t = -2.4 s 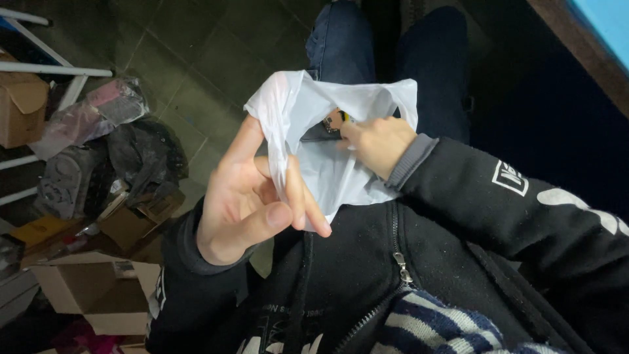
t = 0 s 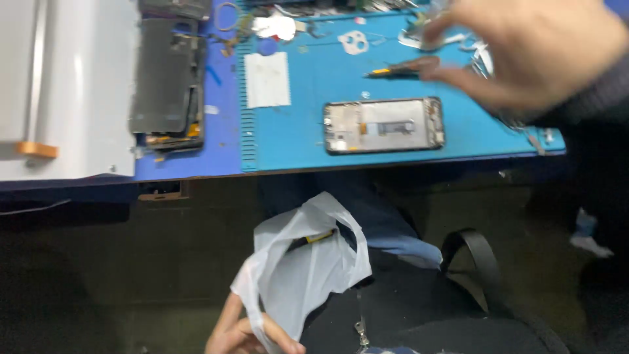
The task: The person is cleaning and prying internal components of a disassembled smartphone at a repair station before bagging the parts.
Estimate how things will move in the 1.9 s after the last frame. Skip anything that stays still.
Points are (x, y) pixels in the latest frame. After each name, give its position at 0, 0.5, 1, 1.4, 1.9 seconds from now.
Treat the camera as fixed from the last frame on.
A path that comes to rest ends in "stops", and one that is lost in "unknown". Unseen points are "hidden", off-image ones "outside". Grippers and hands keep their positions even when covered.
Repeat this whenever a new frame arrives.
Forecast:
white plastic bag: hidden hidden (274, 275) (255, 256) (261, 267)
phone part in clear bubble wrap: hidden hidden (357, 143) (307, 201) (280, 232)

